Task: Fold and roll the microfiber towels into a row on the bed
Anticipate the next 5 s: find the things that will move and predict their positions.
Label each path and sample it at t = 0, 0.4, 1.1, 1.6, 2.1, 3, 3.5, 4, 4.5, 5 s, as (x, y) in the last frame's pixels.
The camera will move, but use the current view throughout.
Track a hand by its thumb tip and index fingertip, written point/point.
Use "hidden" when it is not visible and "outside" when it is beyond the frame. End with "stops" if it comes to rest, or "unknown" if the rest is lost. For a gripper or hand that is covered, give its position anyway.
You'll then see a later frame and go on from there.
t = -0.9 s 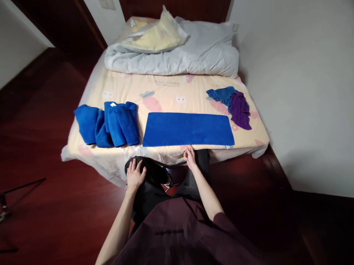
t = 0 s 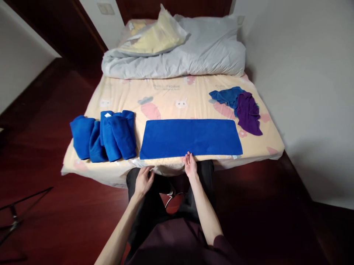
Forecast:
blue microfiber towel: (191, 138) (191, 138) (191, 138) (191, 138) (188, 136) (191, 135) (197, 135) (197, 120) (186, 111) (178, 120)
left hand: (153, 170)/(156, 167) (185, 136)/(187, 137) (194, 120)/(191, 119) (193, 116)/(192, 117) (193, 119)/(192, 118) (193, 112)/(195, 111) (195, 101)/(195, 101) (170, 71)/(174, 71) (120, 63)/(125, 51) (100, 66)/(110, 58)
right hand: (191, 154)/(190, 153) (192, 155)/(189, 153) (193, 156)/(189, 154) (192, 157)/(191, 152) (192, 157)/(191, 154) (199, 153)/(199, 165) (225, 151)/(222, 160) (267, 117)/(265, 119) (275, 84)/(285, 81) (258, 85)/(261, 86)

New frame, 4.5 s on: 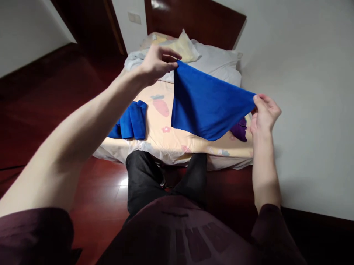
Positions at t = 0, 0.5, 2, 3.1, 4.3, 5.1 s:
blue microfiber towel: (206, 101) (201, 105) (185, 135) (180, 126) (180, 131) (180, 134)
left hand: (181, 68)/(183, 63) (172, 68)/(176, 65) (155, 110)/(154, 107) (161, 141)/(160, 137) (160, 148)/(157, 147) (166, 125)/(161, 124)
right hand: (253, 97)/(258, 96) (245, 96)/(247, 97) (220, 124)/(226, 122) (194, 142)/(200, 143) (195, 149)/(202, 150) (194, 131)/(201, 131)

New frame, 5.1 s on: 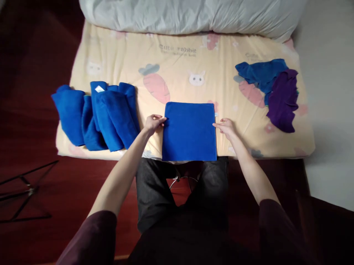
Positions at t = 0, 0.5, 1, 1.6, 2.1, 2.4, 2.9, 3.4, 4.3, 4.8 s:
blue microfiber towel: (190, 131) (189, 131) (189, 131) (190, 131) (189, 130) (189, 130) (190, 120) stops
left hand: (168, 118)/(161, 117) (169, 103)/(164, 99) (168, 104)/(165, 100) (168, 107)/(167, 102) (169, 107)/(171, 104) unknown
right hand: (210, 124)/(221, 122) (208, 104)/(217, 101) (207, 101)/(212, 100) (207, 103)/(209, 102) (206, 101)/(210, 100) (208, 103)/(211, 102) (206, 92)/(208, 88) (201, 107)/(205, 98) (204, 144)/(211, 135) (223, 155)/(221, 151)

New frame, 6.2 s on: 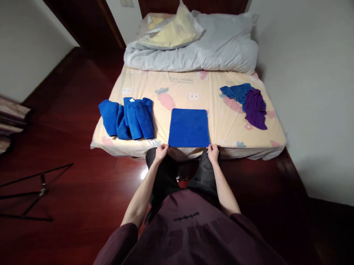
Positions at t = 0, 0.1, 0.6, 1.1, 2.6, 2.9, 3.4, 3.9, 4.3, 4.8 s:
left hand: (170, 144)/(169, 148) (170, 144)/(169, 146) (172, 148)/(172, 143) (170, 142)/(170, 143) (168, 139)/(168, 140) (168, 138)/(168, 140) (170, 138)/(169, 139) (172, 149)/(175, 142) stops
right hand: (210, 144)/(210, 146) (210, 144)/(210, 146) (207, 147)/(206, 143) (208, 144)/(207, 143) (208, 140)/(208, 141) (208, 140)/(208, 141) (208, 139)/(209, 140) (202, 148)/(200, 141) (202, 145)/(200, 139) (207, 145)/(201, 141)

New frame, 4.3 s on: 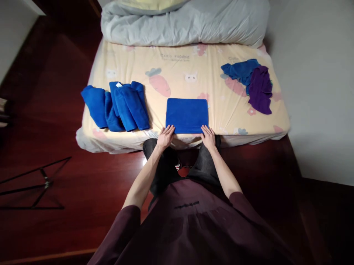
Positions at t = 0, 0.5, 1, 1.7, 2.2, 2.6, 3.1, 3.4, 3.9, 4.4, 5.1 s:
left hand: (173, 135)/(176, 128) (167, 135)/(175, 130) (166, 136)/(169, 133) (164, 130)/(165, 131) (165, 131)/(164, 131) (166, 131)/(164, 131) (166, 131)/(165, 130) (167, 132)/(164, 126) (174, 138)/(174, 129) (172, 137)/(174, 128) (164, 136)/(168, 126)
right hand: (202, 134)/(199, 127) (207, 134)/(201, 129) (207, 133)/(205, 130) (207, 129)/(207, 132) (206, 130)/(206, 130) (206, 129)/(206, 130) (206, 129)/(206, 130) (208, 130)/(210, 125) (200, 135)/(200, 127) (203, 133)/(200, 127) (209, 133)/(206, 125)

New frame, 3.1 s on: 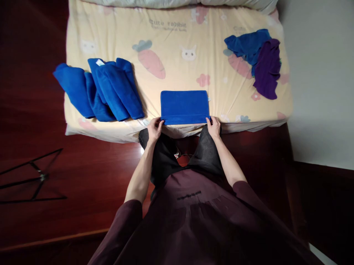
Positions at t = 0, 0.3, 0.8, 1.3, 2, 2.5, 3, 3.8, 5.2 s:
left hand: (163, 120)/(161, 118) (165, 121)/(160, 114) (172, 127)/(172, 117) (170, 126)/(171, 116) (162, 125)/(164, 114) (160, 122)/(163, 113) (160, 119)/(163, 115) (161, 118)/(160, 119) (170, 123)/(168, 113)
right hand: (207, 117)/(207, 118) (209, 118)/(212, 113) (200, 124)/(200, 115) (204, 122)/(200, 114) (210, 121)/(206, 112) (210, 122)/(206, 112) (210, 120)/(207, 113) (210, 115)/(208, 118) (200, 123)/(199, 113)

